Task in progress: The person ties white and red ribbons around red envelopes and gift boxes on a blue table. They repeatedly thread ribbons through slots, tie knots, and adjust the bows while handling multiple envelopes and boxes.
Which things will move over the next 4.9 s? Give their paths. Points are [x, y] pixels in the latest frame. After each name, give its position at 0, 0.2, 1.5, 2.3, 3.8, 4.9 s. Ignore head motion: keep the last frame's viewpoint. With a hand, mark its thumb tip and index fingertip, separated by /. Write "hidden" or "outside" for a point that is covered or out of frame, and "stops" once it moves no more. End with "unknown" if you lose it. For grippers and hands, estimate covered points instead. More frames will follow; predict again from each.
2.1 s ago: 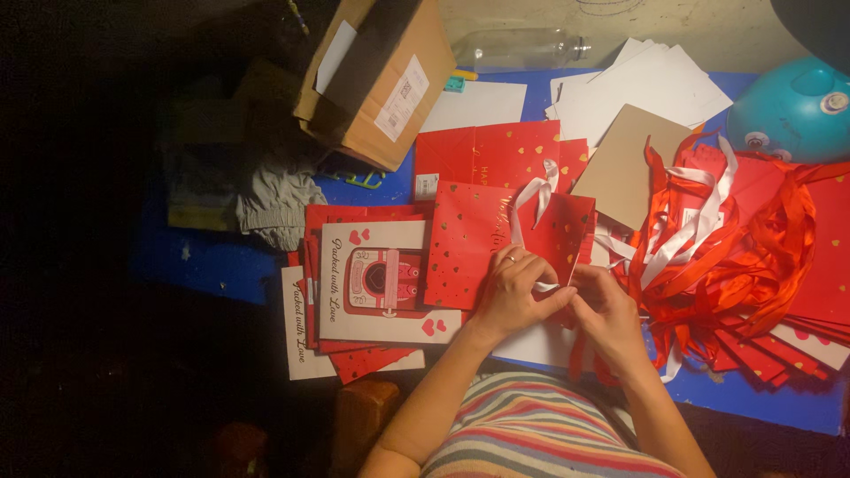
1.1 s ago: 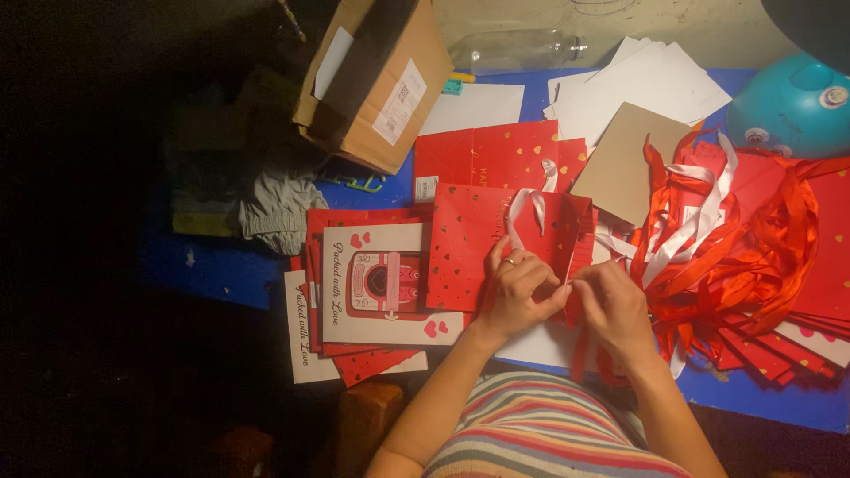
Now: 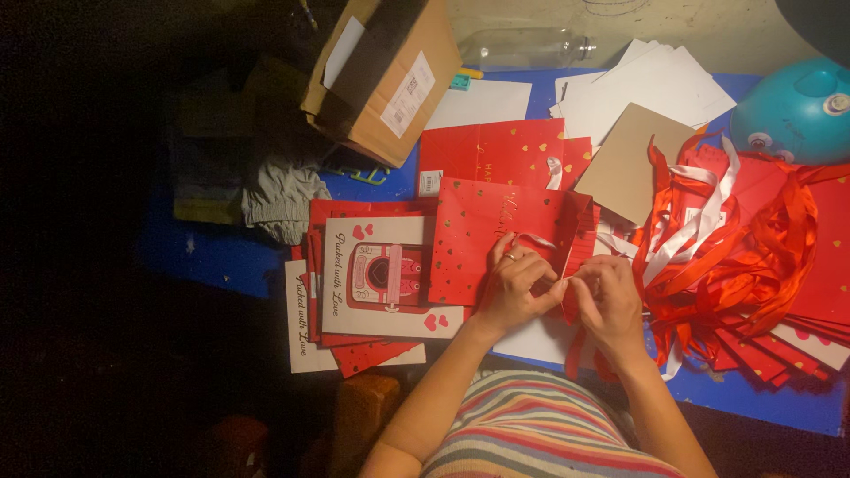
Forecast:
white ribbon handle: [545, 252] [551, 254] [593, 267] [604, 261] [610, 257] [684, 239]
left hand: [563, 282]/[547, 283] [563, 282]/[547, 283] [562, 290]/[546, 286] [561, 292]/[563, 285] [560, 288]/[558, 281] [558, 284]/[554, 251]
right hand: [575, 279]/[582, 271] [578, 283]/[586, 263] [565, 297]/[569, 277] [588, 284]/[587, 274] [580, 295]/[574, 276] [655, 273]/[664, 236]

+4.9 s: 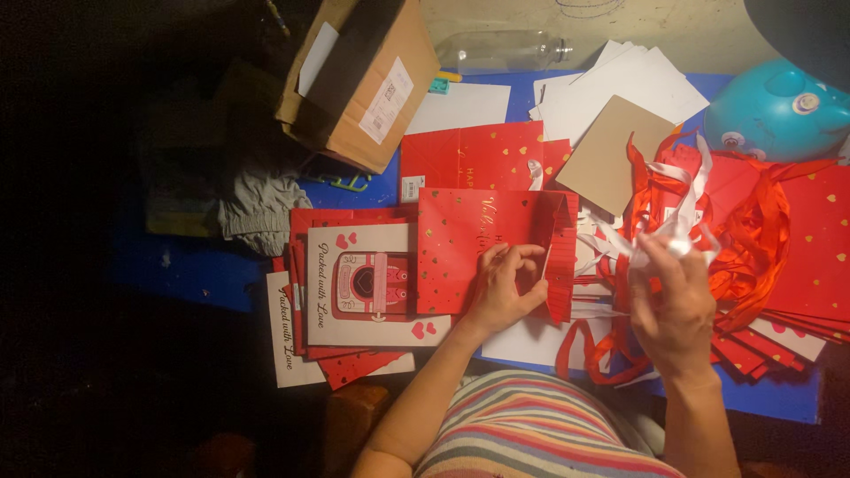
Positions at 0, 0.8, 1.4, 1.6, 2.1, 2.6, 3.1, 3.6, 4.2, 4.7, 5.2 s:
red Valentine's gift bag with small hearts: [491, 252] [488, 262] [369, 299] stops
white ribbon handle: [664, 242] [624, 177] stops
red gift bag with gold hearts and barcode sticker: [473, 159] [473, 159] [473, 159] [473, 159] [500, 191] [565, 203] [577, 229] [496, 279] stops
white ribbon handle: [535, 174] [535, 174] [535, 174] [535, 174] [549, 204] [616, 283] [640, 331] [553, 283] [541, 286] [533, 282] [533, 281]
left hand: [544, 284]/[539, 251] [543, 284]/[542, 255] [509, 272]/[516, 262] [541, 243]/[538, 226] [549, 218]/[538, 217] [607, 310]/[595, 302] [622, 355]/[621, 353] [571, 295]/[556, 266] [552, 282]/[541, 276] [540, 278]/[530, 275] [538, 277]/[529, 273]
right hand: [637, 270]/[645, 234] [578, 277]/[580, 241] [522, 275]/[515, 251] [564, 263]/[555, 248] [584, 265]/[576, 246] [618, 283]/[633, 250] [640, 310]/[619, 293] [586, 290]/[566, 272] [562, 292]/[556, 278] [564, 284]/[568, 290] [561, 286]/[562, 287]

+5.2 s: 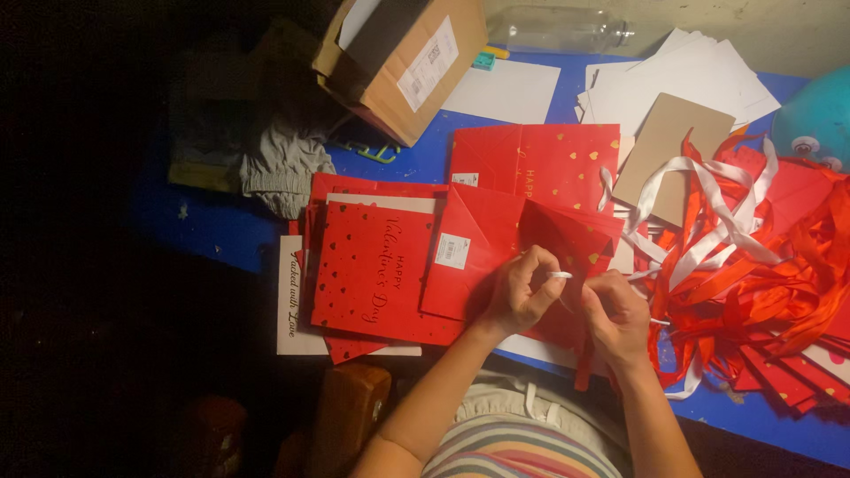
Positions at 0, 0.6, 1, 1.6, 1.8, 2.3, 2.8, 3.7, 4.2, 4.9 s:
white ribbon handle: [559, 276] [569, 286] [567, 296] [560, 276] [570, 282] [568, 288] [569, 285] [561, 297] [565, 305] [566, 307]
left hand: [561, 277]/[552, 272] [562, 290]/[552, 279] [586, 281]/[582, 268] [577, 281]/[562, 263] [580, 283]/[574, 270] [583, 288]/[576, 267] [580, 284]/[575, 264] [583, 296]/[571, 272] [588, 296]/[581, 281] [591, 293]/[583, 282]
right hand: [583, 292]/[584, 294] [593, 296]/[596, 271] [608, 286]/[614, 265] [608, 290]/[606, 281] [605, 289]/[603, 282] [600, 290]/[600, 279] [599, 293]/[598, 279] [598, 296]/[600, 278] [601, 297]/[601, 286] [601, 298]/[604, 287]

